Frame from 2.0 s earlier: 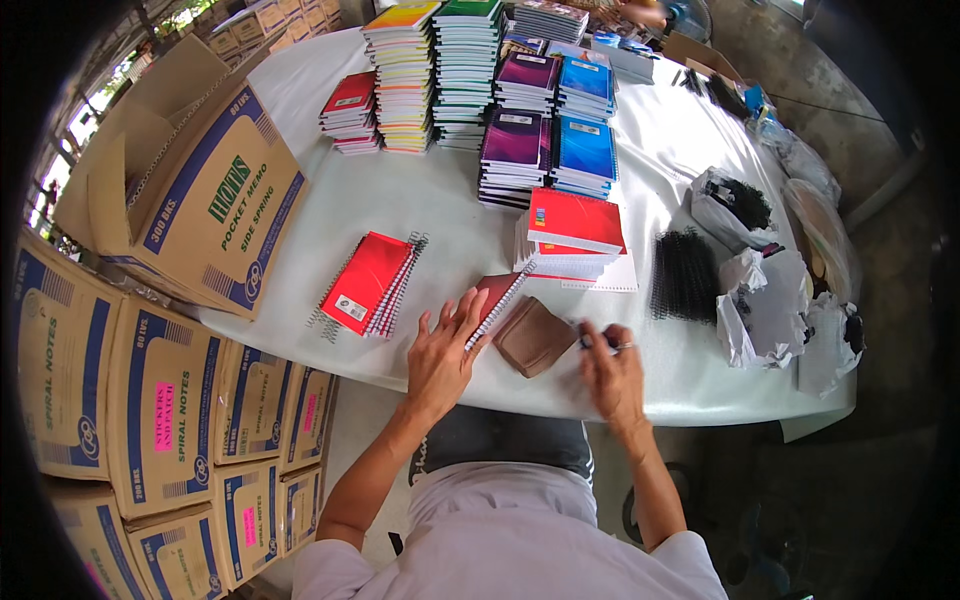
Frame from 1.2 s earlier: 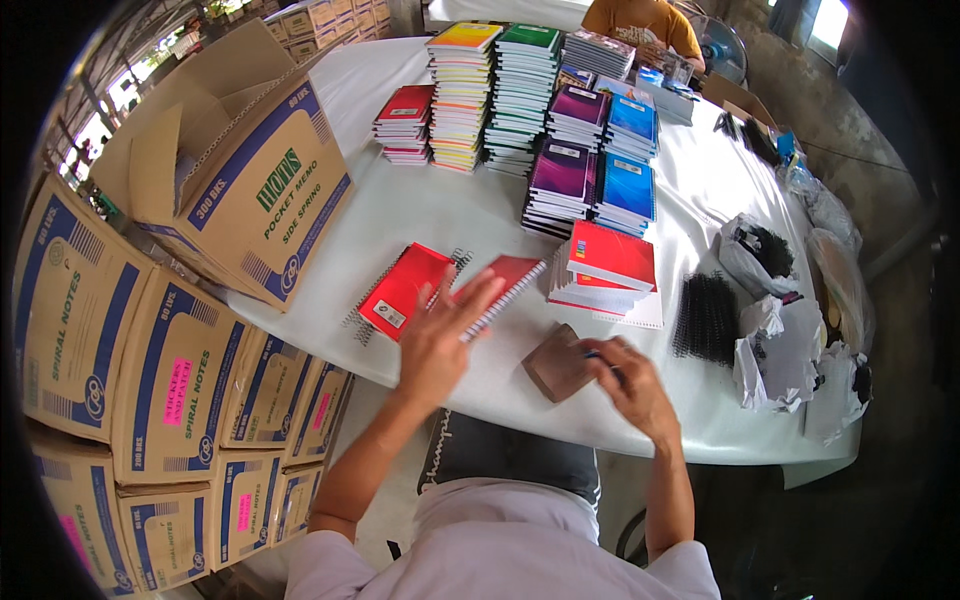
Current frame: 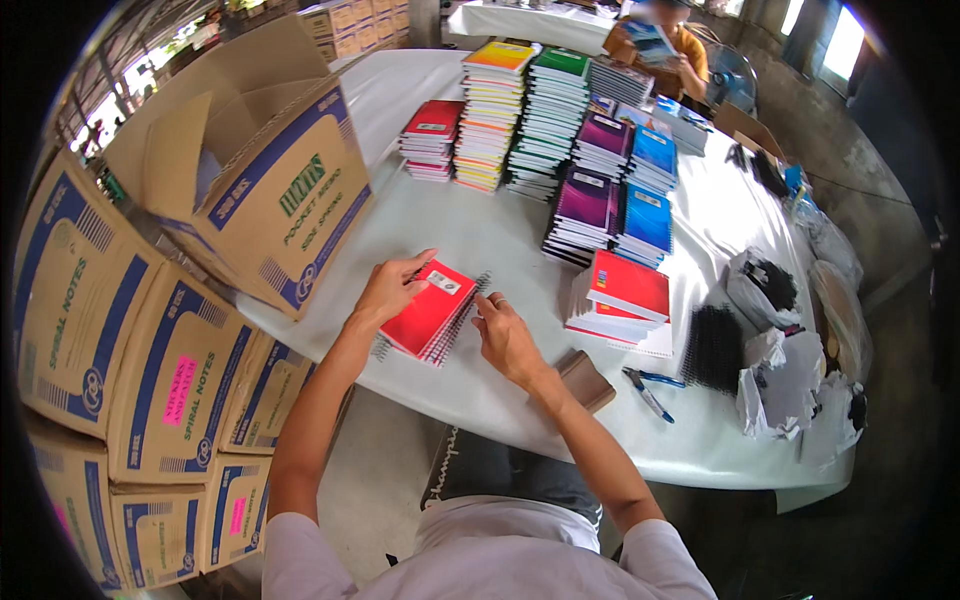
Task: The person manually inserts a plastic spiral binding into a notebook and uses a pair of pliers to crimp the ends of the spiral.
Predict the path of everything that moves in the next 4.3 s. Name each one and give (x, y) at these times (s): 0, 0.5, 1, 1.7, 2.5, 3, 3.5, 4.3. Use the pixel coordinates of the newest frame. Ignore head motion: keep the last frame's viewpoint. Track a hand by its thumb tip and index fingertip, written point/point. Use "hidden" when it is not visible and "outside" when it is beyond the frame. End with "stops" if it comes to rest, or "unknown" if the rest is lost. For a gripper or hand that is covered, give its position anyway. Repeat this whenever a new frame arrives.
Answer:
red notebook: (630, 285) (626, 289) (620, 289) (618, 286) (555, 408) (567, 414) (574, 416) (561, 408)
black spiral coil: hidden hidden hidden hidden hidden hidden (692, 339) (607, 420)
left hand: (426, 289)/(432, 251) (561, 415)/(588, 383) (558, 406)/(580, 387) (578, 322)/(569, 287) (530, 412)/(539, 363) (562, 418)/(584, 377) (573, 421)/(592, 376) (575, 422)/(591, 379)
right hand: (478, 322)/(473, 301) (600, 308)/(587, 284) (602, 300)/(587, 280) (612, 290)/(600, 268) (567, 419)/(582, 404) (643, 385)/(644, 363) (702, 316)/(710, 316) (608, 427)/(605, 415)

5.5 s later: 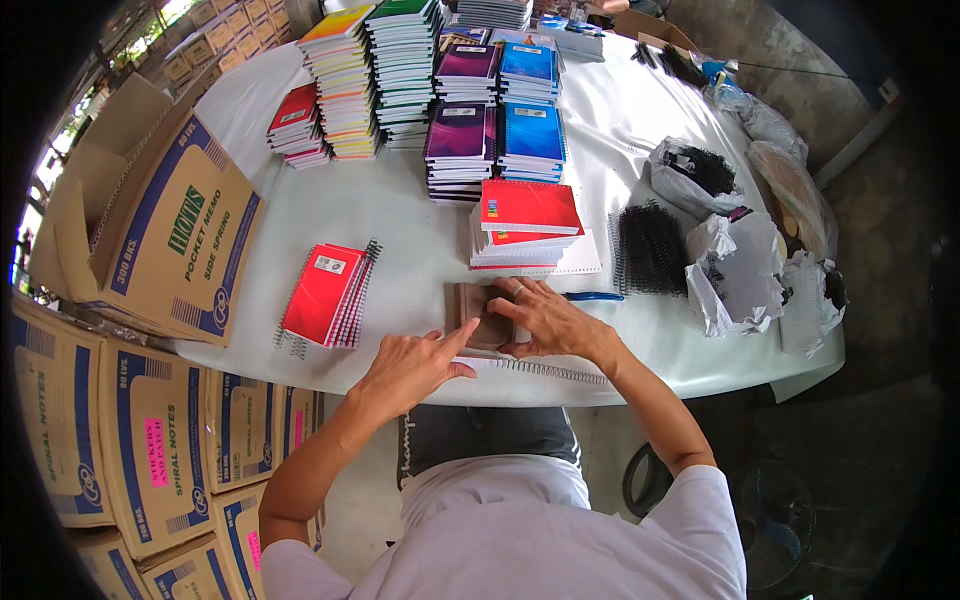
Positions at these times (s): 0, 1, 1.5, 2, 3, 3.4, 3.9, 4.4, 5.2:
red notebook: (458, 361) (464, 339) (470, 335) (475, 334) (457, 307) (455, 305) (338, 260) (324, 288) (324, 288)
blue-handled pliers: (593, 297) (593, 297) (593, 297) (593, 297) (573, 313) (489, 358) (568, 311) (577, 326) (577, 326)
brown pad: (483, 315) (491, 319) (484, 310) (474, 303) (480, 337) (480, 337) (480, 337) (485, 336) (454, 311)
black spiral coil: (547, 371) (520, 352) (498, 337) (486, 329) (471, 310) (470, 305) (349, 260) (296, 288) (296, 288)
left hand: (464, 378)/(472, 313) (476, 349)/(465, 263) (465, 339)/(421, 255) (463, 332)/(408, 256) (465, 347)/(452, 298) (444, 351)/(448, 294) (344, 316)/(336, 256) (497, 380)/(515, 340) (458, 349)/(480, 320)
right hand: (506, 351)/(496, 305) (528, 336)/(506, 323) (507, 322)/(491, 309) (496, 313)/(477, 302) (565, 337)/(559, 305) (489, 382)/(475, 353) (569, 323)/(562, 303) (504, 228)/(480, 215) (503, 222)/(484, 216)

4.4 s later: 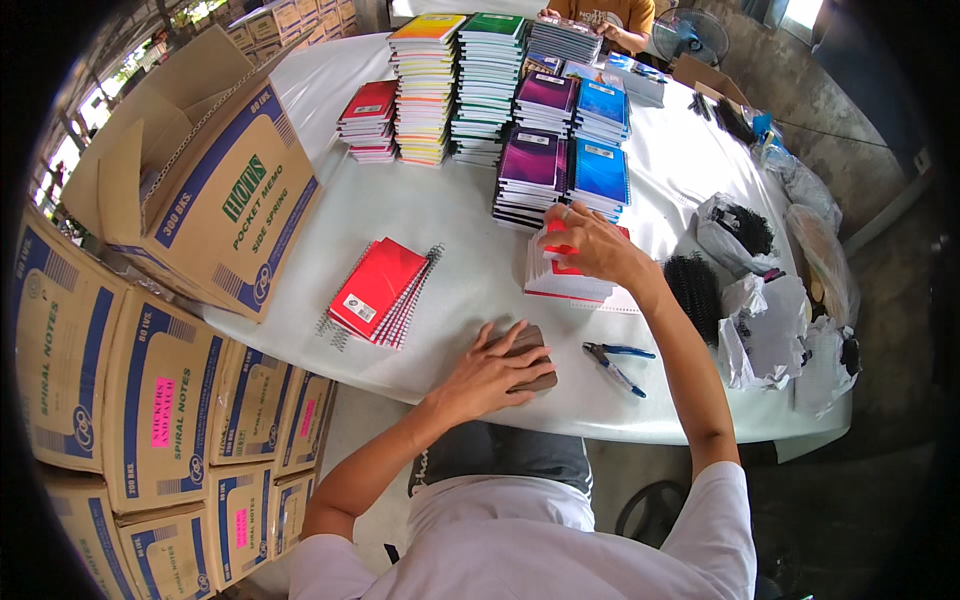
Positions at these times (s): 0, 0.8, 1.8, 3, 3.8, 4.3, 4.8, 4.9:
brown pad: (525, 358) (498, 329) (501, 329) (528, 325) stops
left hand: (530, 403)/(553, 367) (495, 367)/(521, 342) (498, 367)/(519, 342) (538, 260)/(529, 230) (535, 256)/(530, 232) (537, 255)/(531, 235) stops

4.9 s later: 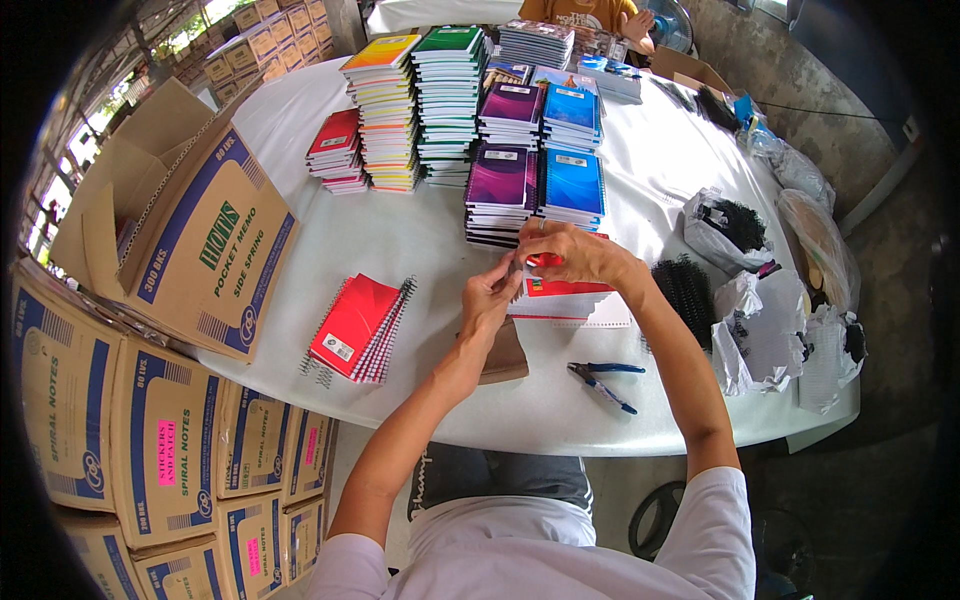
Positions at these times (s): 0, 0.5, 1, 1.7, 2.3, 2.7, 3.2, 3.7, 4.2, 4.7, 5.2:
red notebook: (559, 261) (560, 261) (561, 260) (561, 260) (561, 259) (564, 272) (563, 273) (557, 256) (443, 336) (500, 407) (508, 410)
left hand: (521, 270)/(512, 249) (521, 278)/(513, 255) (521, 274)/(512, 252) (521, 273)/(511, 252) (517, 271)/(509, 249) (533, 305)/(514, 259) (532, 299)/(514, 259) (533, 283)/(510, 243) (412, 327)/(393, 269) (487, 416)/(453, 343) (524, 421)/(539, 379)
right hand: (536, 276)/(519, 261) (541, 279)/(520, 264) (534, 276)/(525, 263) (536, 272)/(519, 259) (533, 276)/(517, 248) (561, 302)/(554, 269) (565, 285)/(565, 272) (574, 273)/(570, 255) (499, 394)/(492, 369) (521, 410)/(531, 393) (649, 287)/(652, 282)

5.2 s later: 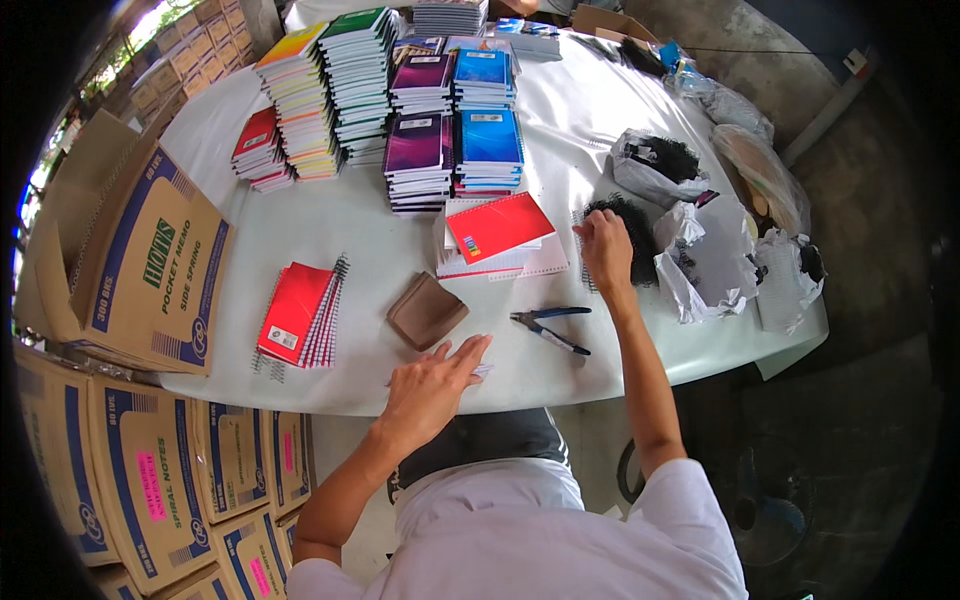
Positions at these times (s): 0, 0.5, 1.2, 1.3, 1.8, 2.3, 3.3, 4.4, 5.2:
red notebook: (456, 372) (459, 369) (438, 376) (438, 380) (430, 382) (436, 372) (454, 351) (436, 356) (447, 366)
brown pad: (427, 312) (427, 312) (427, 312) (427, 312) (422, 314) (476, 350) (476, 334) (450, 328) (446, 336)
black spiral coil: (585, 247) (552, 328) (512, 366) (500, 374) (496, 386) (516, 382) (505, 352) (482, 351) (491, 364)
left hand: (475, 381)/(481, 335) (480, 374)/(477, 327) (493, 378)/(497, 331) (490, 389)/(497, 345) (445, 407)/(442, 357) (449, 387)/(435, 308) (444, 365)/(444, 327) (438, 361)/(376, 286) (446, 372)/(395, 302)
right hand: (582, 230)/(584, 225) (534, 328)/(522, 316) (516, 368)/(509, 358) (518, 377)/(513, 372) (429, 351)/(427, 307) (517, 351)/(482, 346) (511, 342)/(477, 327) (475, 341)/(448, 325) (465, 362)/(446, 341)

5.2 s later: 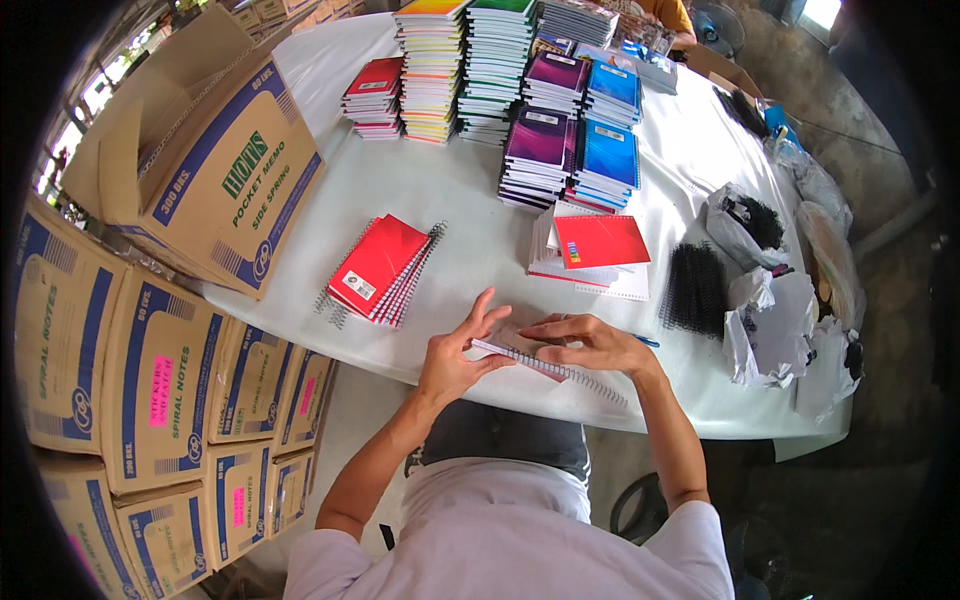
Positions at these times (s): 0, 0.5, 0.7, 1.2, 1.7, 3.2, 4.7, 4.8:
red notebook: (518, 360) (530, 363) (531, 361) (492, 335) (508, 315) (390, 255) (374, 262) (374, 262)
blue-handled pliers: (642, 342) (642, 342) (642, 342) (642, 342) (623, 347) stops
brown pad: (528, 331) (525, 331) (518, 326) (585, 308) (547, 338) stops
black spiral coil: (561, 371) (552, 366) (549, 361) (498, 317) (520, 319) (413, 272) (400, 273) (400, 273)
left hand: (513, 366)/(486, 284) (514, 354)/(473, 275) (512, 346)/(468, 270) (471, 326)/(474, 298) (505, 351)/(503, 303) (352, 236)/(351, 218) (538, 253)/(541, 211) (538, 252)/(542, 210)
right hand: (540, 362)/(523, 336) (551, 354)/(528, 330) (535, 357)/(517, 329) (587, 338)/(587, 307) (607, 370)/(617, 336) (395, 299)/(373, 282) (590, 268)/(588, 244) (593, 266)/(589, 241)

